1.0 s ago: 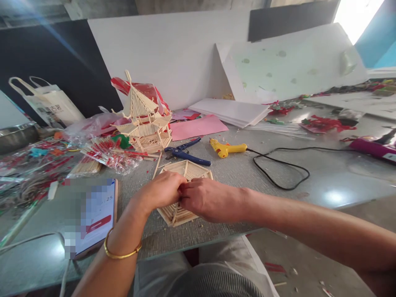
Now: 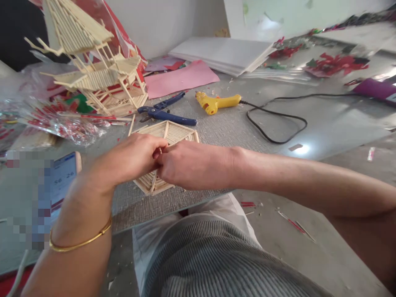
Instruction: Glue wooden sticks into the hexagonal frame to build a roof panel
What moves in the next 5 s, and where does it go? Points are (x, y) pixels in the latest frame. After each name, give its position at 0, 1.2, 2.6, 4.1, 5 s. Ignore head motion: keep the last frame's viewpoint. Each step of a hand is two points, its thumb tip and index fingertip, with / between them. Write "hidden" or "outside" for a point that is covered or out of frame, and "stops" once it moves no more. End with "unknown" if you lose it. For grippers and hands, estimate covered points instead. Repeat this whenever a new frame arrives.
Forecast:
left hand: (156, 160)/(161, 164) (158, 158)/(161, 163) (175, 162)/(174, 171) (174, 180)/(175, 175) (169, 171)/(172, 174)
right hand: (168, 171)/(173, 183) (174, 170)/(167, 177) (187, 157)/(185, 162) (206, 114)/(201, 119) (188, 182)/(195, 181)

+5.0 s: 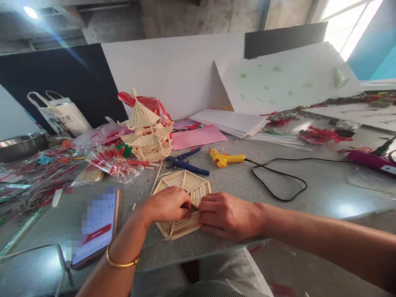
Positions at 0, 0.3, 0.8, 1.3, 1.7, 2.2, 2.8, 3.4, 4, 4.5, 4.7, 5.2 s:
short wooden stick: hidden hidden (195, 206) (194, 208) (192, 206) hidden hidden (190, 217) stops
short wooden stick: hidden hidden hidden hidden hidden hidden hidden hidden hidden (165, 169) (190, 194) (194, 210)
left hand: (186, 214)/(188, 218) (186, 215)/(188, 218) (196, 209)/(188, 215) (196, 211)/(188, 218) (192, 200)/(183, 212) (185, 179)/(181, 191) (185, 179)/(180, 191) (170, 166)/(169, 167) (165, 171)/(168, 174) (164, 172)/(165, 173) (186, 196)/(186, 197) (189, 211)/(191, 215)
right hand: (203, 227)/(207, 228) (203, 229)/(207, 229) (208, 204)/(205, 205) (207, 219)/(204, 217) (204, 211)/(197, 213) (187, 221)/(180, 224) (183, 217)/(179, 223) (215, 151)/(211, 151) (215, 154)/(211, 154) (215, 156)/(211, 157) (213, 158)/(211, 159) (211, 162)/(210, 164)

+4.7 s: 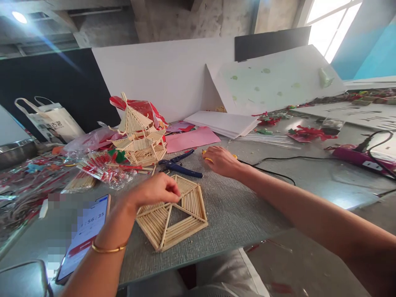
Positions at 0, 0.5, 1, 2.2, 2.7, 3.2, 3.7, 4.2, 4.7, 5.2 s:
short wooden stick: (179, 198) (183, 214) (183, 214) hidden (143, 182) stops
short wooden stick: (163, 175) (163, 175) (163, 175) (167, 178) (182, 215) (183, 219) stops
left hand: (177, 199)/(178, 200) (180, 215)/(183, 219) (181, 216)/(184, 221) (167, 183)/(166, 185) (179, 217)/(181, 219) (180, 221)/(180, 224) (178, 221)/(180, 226) stops
right hand: (205, 160)/(203, 161) (203, 164)/(203, 166) (203, 165)/(203, 167) stops

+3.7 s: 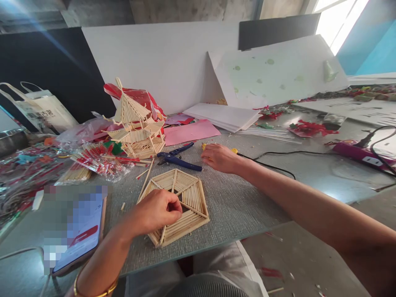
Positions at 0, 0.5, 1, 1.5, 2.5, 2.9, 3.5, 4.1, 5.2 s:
yellow hot glue gun: (207, 149) (207, 149) (207, 149) (207, 149) (213, 146) (201, 161) (202, 162) (201, 163) (200, 169)
short wooden stick: (183, 212) (183, 212) (183, 212) (183, 211) (177, 155) (171, 156) (171, 156) (171, 156) (163, 154)
left hand: (178, 214)/(179, 218) (178, 213)/(178, 219) (177, 213)/(178, 219) (177, 213)/(178, 220) (180, 162)/(177, 161) (172, 160)/(171, 161) (172, 160)/(170, 160) (170, 159)/(170, 159) (162, 153)/(158, 154)
right hand: (203, 159)/(203, 161) (203, 160)/(202, 161) (203, 161)/(203, 163) (203, 160)/(201, 161) (220, 153)/(216, 148) (200, 171)/(202, 161) (200, 171)/(205, 163) (200, 170)/(206, 163) (203, 168)/(203, 167)

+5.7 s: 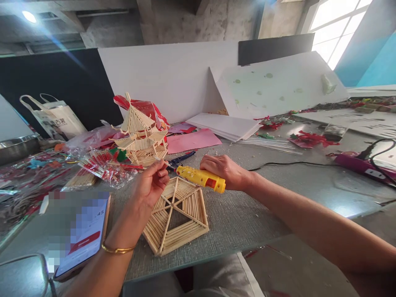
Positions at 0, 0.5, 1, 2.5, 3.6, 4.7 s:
yellow hot glue gun: (200, 177) (199, 178) (199, 178) (214, 160) stops
short wooden stick: (166, 164) (167, 165) (167, 166) (183, 216) (185, 219) (184, 219)
left hand: (164, 162)/(162, 163) (165, 163)/(161, 163) (165, 164)/(161, 165) (181, 217)/(182, 224) (179, 220)/(180, 226) (181, 221)/(180, 228)
right hand: (203, 176)/(204, 176) (203, 177)/(204, 176) (202, 176)/(204, 176) (216, 168)/(217, 163) stops

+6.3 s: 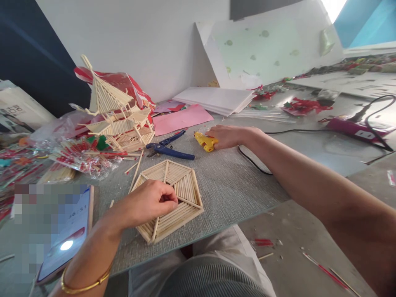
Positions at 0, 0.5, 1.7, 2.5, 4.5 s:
short wooden stick: (131, 168) (131, 168) hidden hidden (172, 203)
left hand: (175, 205)/(174, 210) (175, 204)/(172, 211) (133, 159)/(132, 162) (130, 167)/(133, 169) (170, 206)/(174, 209)

